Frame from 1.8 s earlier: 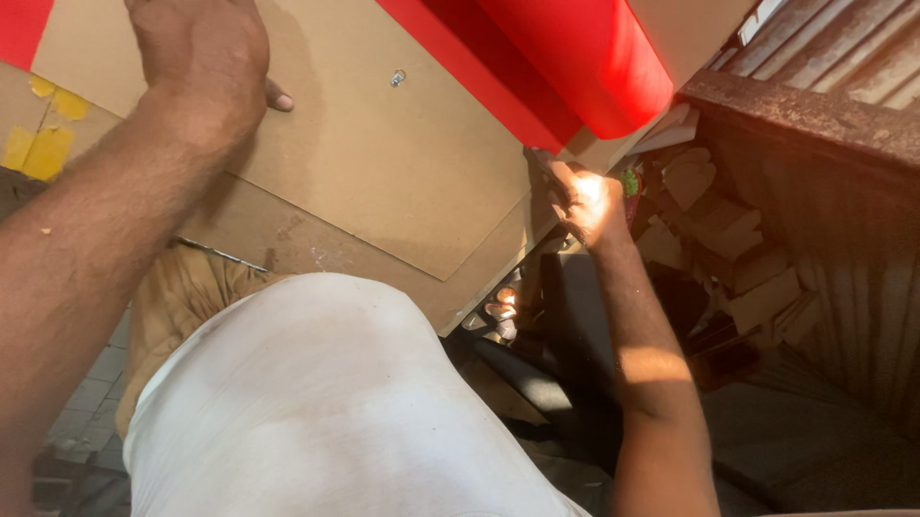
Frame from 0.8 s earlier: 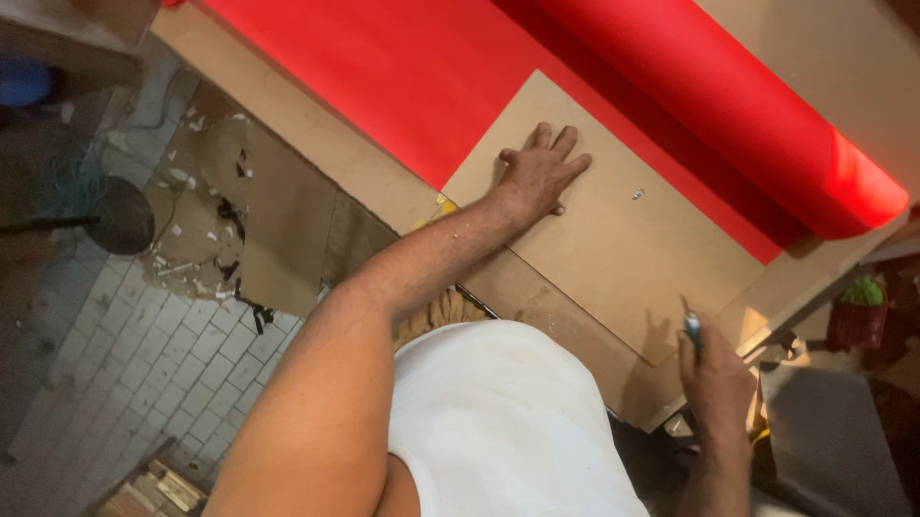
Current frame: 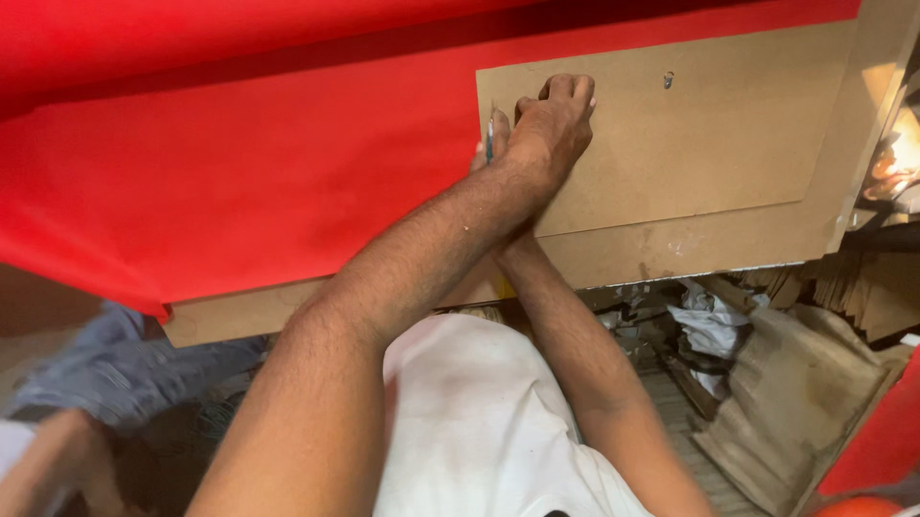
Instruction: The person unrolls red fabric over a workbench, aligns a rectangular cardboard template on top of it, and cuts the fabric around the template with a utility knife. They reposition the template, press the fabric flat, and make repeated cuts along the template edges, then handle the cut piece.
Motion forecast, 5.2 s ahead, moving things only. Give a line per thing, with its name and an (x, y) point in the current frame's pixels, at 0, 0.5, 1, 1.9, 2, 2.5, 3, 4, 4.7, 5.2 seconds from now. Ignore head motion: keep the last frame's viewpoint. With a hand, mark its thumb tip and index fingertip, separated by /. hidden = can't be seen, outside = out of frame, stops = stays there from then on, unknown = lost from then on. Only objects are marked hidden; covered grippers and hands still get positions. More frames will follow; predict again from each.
teal and red utility knife: (490, 141) (464, 128) (471, 192) (481, 282) (489, 283) (763, 228) (792, 172) stops
left hand: (530, 145)/(551, 110) (525, 151)/(550, 117) (518, 150)/(544, 116) (548, 120)/(589, 91) (527, 137)/(575, 107) (488, 243)/(486, 205) (500, 220)/(469, 189) outside outside outside
right hand: (481, 155)/(505, 120) (458, 115)/(482, 74) (460, 121)/(479, 80) (483, 293)/(497, 256) (491, 295)/(507, 263) (747, 245)/(800, 236) (775, 166)/(824, 153) (894, 469)/(914, 453) outside outside

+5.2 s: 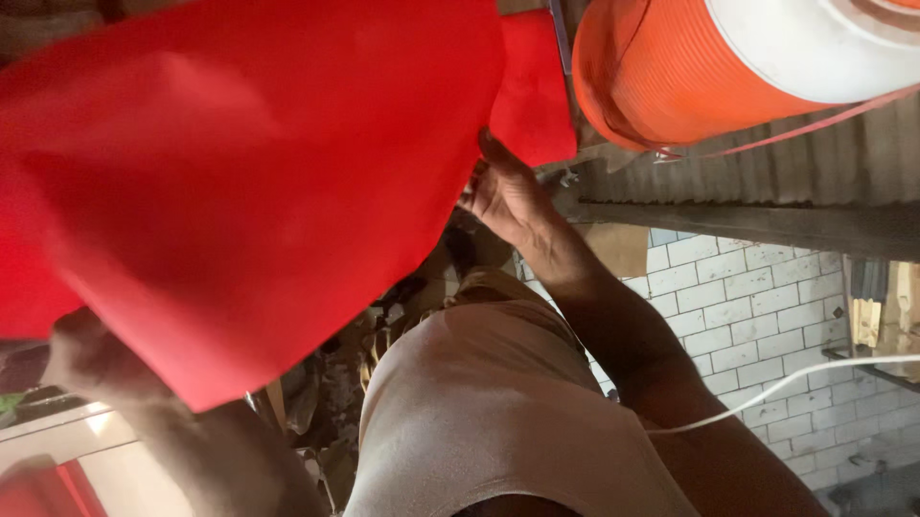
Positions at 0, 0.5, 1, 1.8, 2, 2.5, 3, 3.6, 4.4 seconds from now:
rectangular cardboard template: (137, 485) (137, 485) (137, 485) (137, 485) (137, 485) (137, 485) outside outside outside
cut rectangle of red fabric: (244, 180) (402, 119) (407, 128) (378, 144) stops
left hand: (170, 277)/(146, 249) (282, 166)/(263, 151) (277, 178)/(268, 160) (302, 330)/(270, 330) (268, 432)/(240, 442) outside outside outside outside
right hand: (490, 143)/(466, 128) (542, 132)/(552, 130) (558, 133)/(564, 135) (453, 229)/(462, 216) (339, 309)/(340, 299) (190, 482)/(147, 456) (120, 500)/(142, 463) outside outside

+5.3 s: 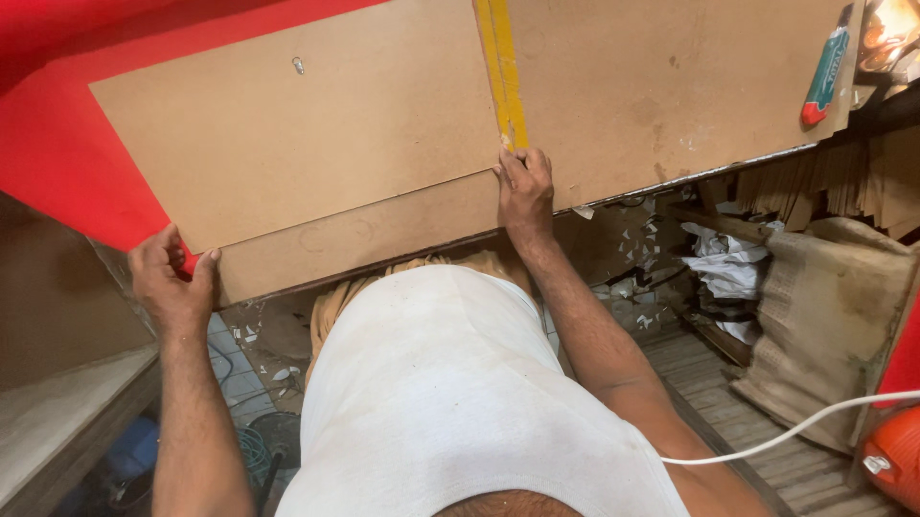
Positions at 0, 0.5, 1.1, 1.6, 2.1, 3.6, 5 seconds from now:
teal and red utility knife: (827, 70) (827, 70) (827, 70) (827, 70) (827, 70) (433, 6) hidden
rectangular cardboard template: (305, 118) (307, 121) (326, 119) (314, 118) (301, 119) (296, 132) (296, 132)
left hand: (216, 253)/(175, 228) (211, 247)/(168, 219) (214, 251)/(170, 227) (213, 256)/(174, 232) (204, 258)/(168, 233) (242, 131)/(129, 109) (222, 163)/(193, 144)
right hand: (497, 170)/(502, 149) (499, 170)/(501, 156) (499, 167)/(501, 154) (497, 167)/(500, 157) (495, 170)/(496, 159) (422, 29)/(412, 18) (111, 56)/(114, 52)

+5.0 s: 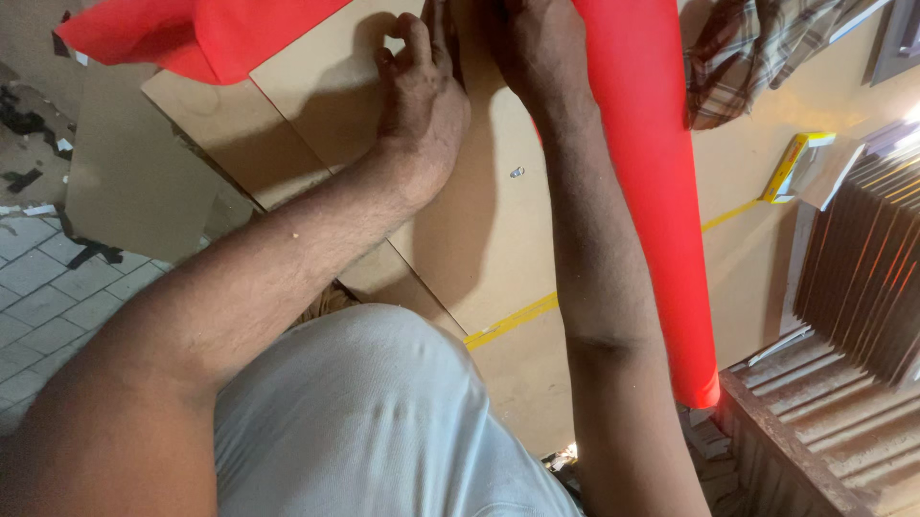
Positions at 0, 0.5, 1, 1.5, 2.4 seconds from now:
teal and red utility knife: hidden (541, 118) (598, 255) (606, 303) (446, 366)
left hand: (391, 103)/(402, 60) (404, 99)/(418, 36) unknown
right hand: outside (535, 132)/(536, 94) (585, 266)/(586, 241) (597, 310)/(603, 290) (431, 343)/(461, 333)

